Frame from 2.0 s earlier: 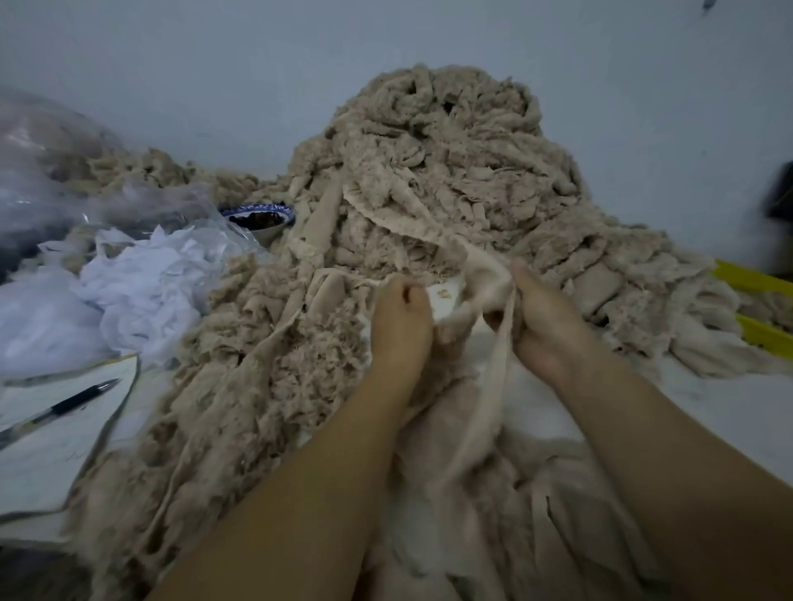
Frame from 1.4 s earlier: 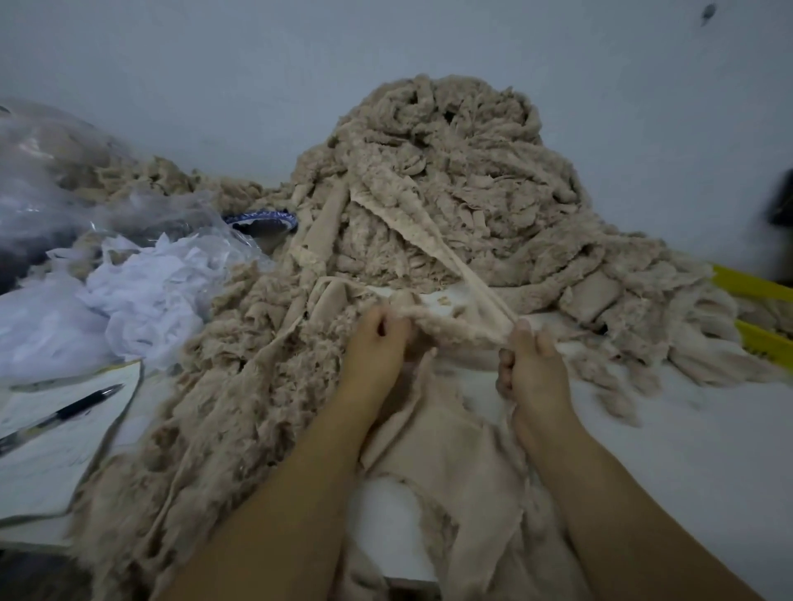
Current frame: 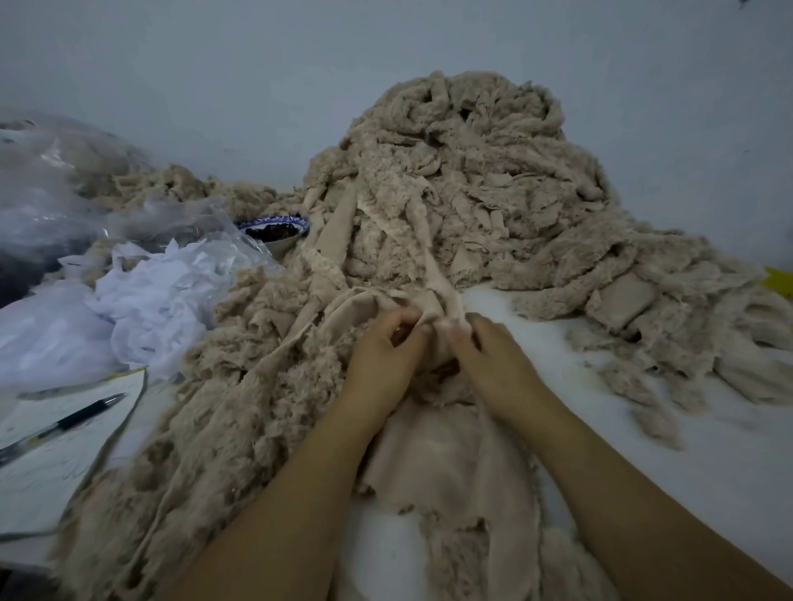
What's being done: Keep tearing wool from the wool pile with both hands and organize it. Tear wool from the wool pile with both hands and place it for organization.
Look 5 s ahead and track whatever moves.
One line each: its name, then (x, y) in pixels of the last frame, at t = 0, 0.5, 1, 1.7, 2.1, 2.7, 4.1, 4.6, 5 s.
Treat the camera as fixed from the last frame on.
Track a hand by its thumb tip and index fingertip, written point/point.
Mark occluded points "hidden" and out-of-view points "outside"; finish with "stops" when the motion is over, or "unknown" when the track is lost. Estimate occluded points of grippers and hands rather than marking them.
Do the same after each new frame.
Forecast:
long ragged beige fleece strip: (444, 415) (449, 413) (463, 411) (464, 415) (449, 458) (438, 442) (445, 403) (451, 397) (461, 421)
small beige fleece piece: hidden (438, 293) (387, 300) (381, 323) (453, 349) (481, 356) (528, 360) (548, 335) (472, 334)
left hand: (426, 321)/(437, 322) (382, 283)/(417, 312) (377, 296)/(390, 293) (385, 288)/(415, 296) (469, 345)/(479, 352) (390, 300)/(382, 313) (351, 299)/(379, 289) (398, 289)/(433, 317) (458, 331)/(450, 350)
right hand: (441, 317)/(447, 343) (475, 297)/(480, 291) (500, 311)/(504, 307) (500, 300)/(484, 338) (452, 314)/(450, 337) (489, 306)/(484, 326) (535, 288)/(534, 309) (558, 282)/(542, 281) (469, 303)/(454, 313)

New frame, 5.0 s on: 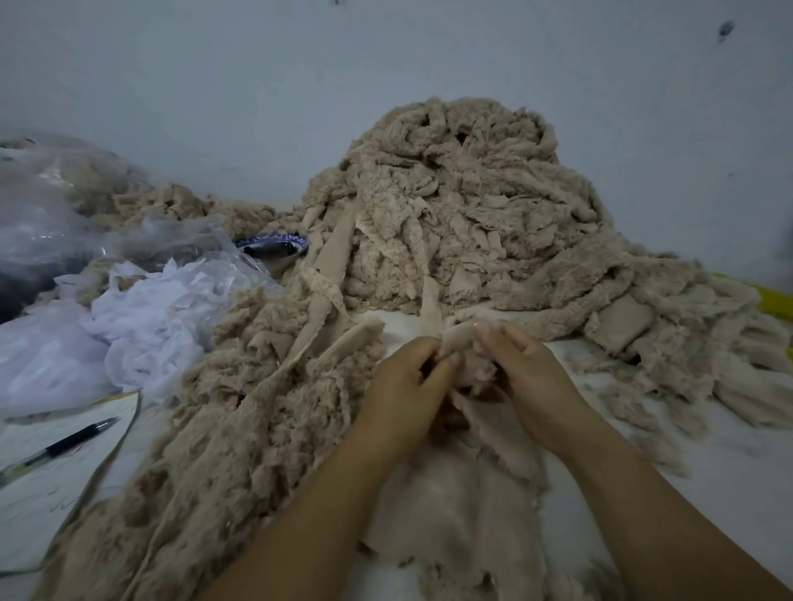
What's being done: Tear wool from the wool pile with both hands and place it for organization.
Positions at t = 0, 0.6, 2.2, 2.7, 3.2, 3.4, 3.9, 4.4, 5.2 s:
long ragged beige fleece strip: (465, 446) (443, 441) (433, 415) (441, 416) (449, 418) (429, 419) (427, 414) (423, 414) (411, 405)
small beige fleece piece: (475, 357) (613, 237) (649, 273) stops
left hand: (461, 354)/(452, 373) (363, 349)/(338, 330) (362, 316)/(339, 302) unknown
right hand: (472, 326)/(456, 335) (554, 295)/(528, 301) (527, 316)/(509, 333) unknown

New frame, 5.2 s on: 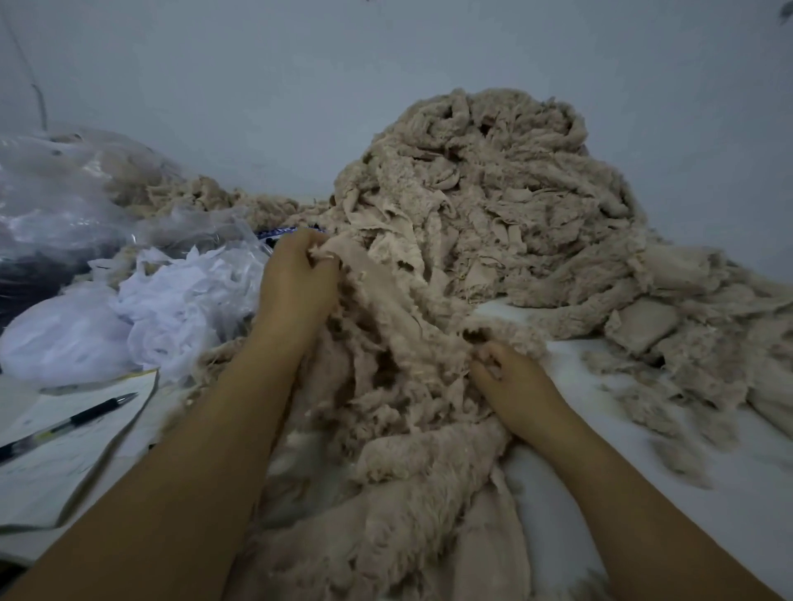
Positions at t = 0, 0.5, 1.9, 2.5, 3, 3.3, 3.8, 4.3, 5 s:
long ragged beige fleece strip: (415, 397) (443, 406) (430, 410) (466, 431) (450, 417) (435, 416) (472, 444) (437, 425) (433, 422)
left hand: (325, 254)/(336, 247) (418, 330)/(417, 310) (350, 323)/(347, 313) (474, 361)/(487, 331) (411, 307)/(443, 334) (344, 280)/(376, 270) (475, 376)/(467, 405) (405, 304)/(442, 324) (370, 312)/(389, 312)
right hand: (467, 357)/(475, 372) (534, 318)/(520, 300) (530, 320)/(511, 335) (482, 307)/(456, 324) (530, 283)/(537, 326) (470, 336)/(480, 357) (457, 320)/(458, 352) (424, 356)/(430, 389) (437, 339)/(414, 349)

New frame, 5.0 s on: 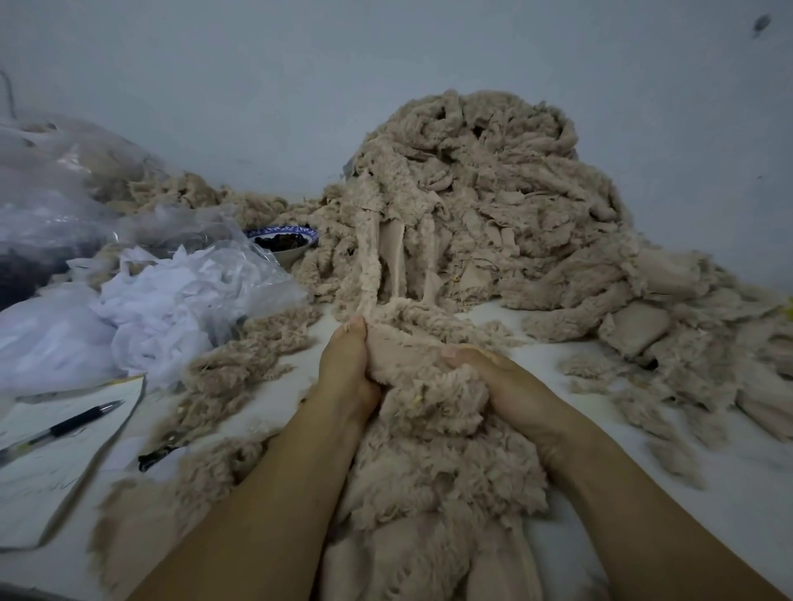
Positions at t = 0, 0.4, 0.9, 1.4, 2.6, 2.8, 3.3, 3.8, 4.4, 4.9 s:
long ragged beige fleece strip: (434, 427) (450, 424) (434, 424) (435, 429) (453, 431) (460, 432) (469, 446) (461, 441) (451, 443) (460, 452)
small beige fleece piece: hidden hidden hidden hidden (467, 330) (465, 315) (488, 349) (455, 343) (449, 336) (470, 337)
left hand: (368, 316)/(387, 316) (428, 317)/(439, 326) (338, 287)/(360, 281) (400, 297)/(405, 290) (449, 345)/(423, 351) (461, 355)/(434, 362) (469, 361)/(461, 362) (435, 302)/(443, 332) (392, 284)/(393, 316) (452, 328)/(457, 336)
right hand: (439, 344)/(416, 355) (473, 336)/(444, 336) (545, 313)/(533, 335) (454, 322)/(468, 359) (511, 321)/(488, 336) (489, 310)/(464, 319) (524, 288)/(454, 325) (480, 306)/(464, 346) (491, 305)/(458, 323) (498, 316)/(493, 289)

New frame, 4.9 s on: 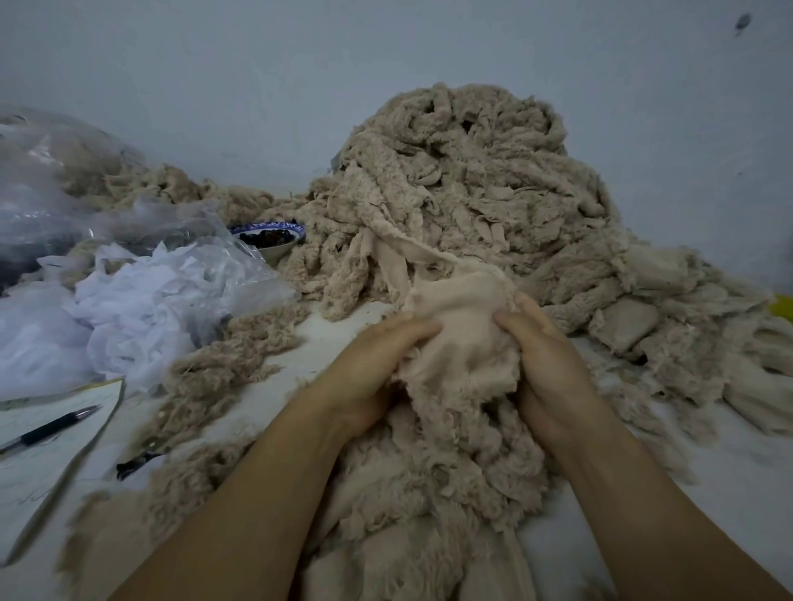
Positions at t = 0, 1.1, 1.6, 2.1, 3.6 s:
long ragged beige fleece strip: (452, 452) (442, 445) (438, 445) (446, 450) (441, 451)
small beige fleece piece: (461, 335) (423, 327) (420, 324) (465, 322) (477, 346)
left hand: (443, 327)/(448, 334) (396, 276)/(424, 302) (379, 285)/(392, 286) (482, 337)/(464, 338) (453, 343)/(438, 365)
right hand: (489, 313)/(485, 286) (459, 331)/(450, 351) (447, 334)/(440, 365) (493, 294)/(460, 306) (483, 297)/(466, 302)

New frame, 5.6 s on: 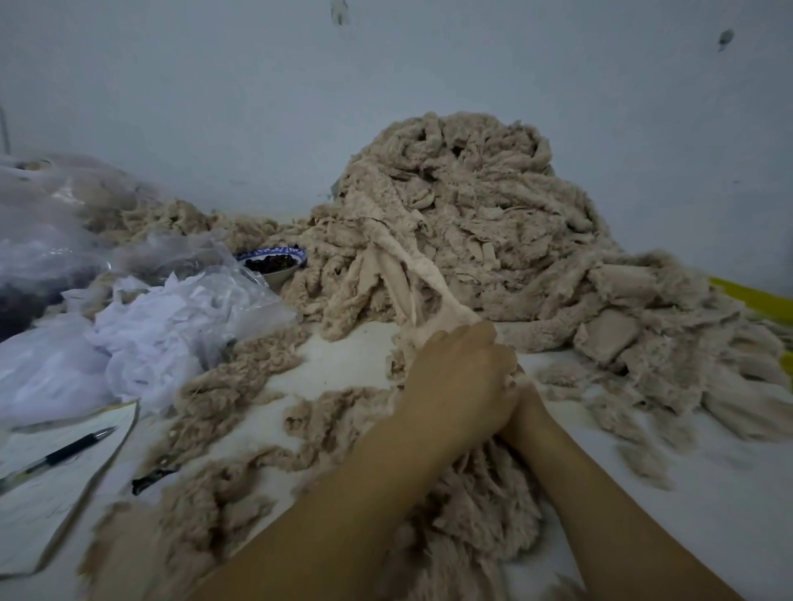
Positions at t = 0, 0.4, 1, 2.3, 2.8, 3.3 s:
long ragged beige fleece strip: (477, 489) (475, 483) (370, 384) (402, 421) (380, 399) (393, 419)
left hand: (514, 364)/(492, 375) (511, 378)/(489, 405) (453, 300)/(455, 314) (435, 276)/(425, 281) (334, 334)/(338, 335) (396, 351)/(384, 317)

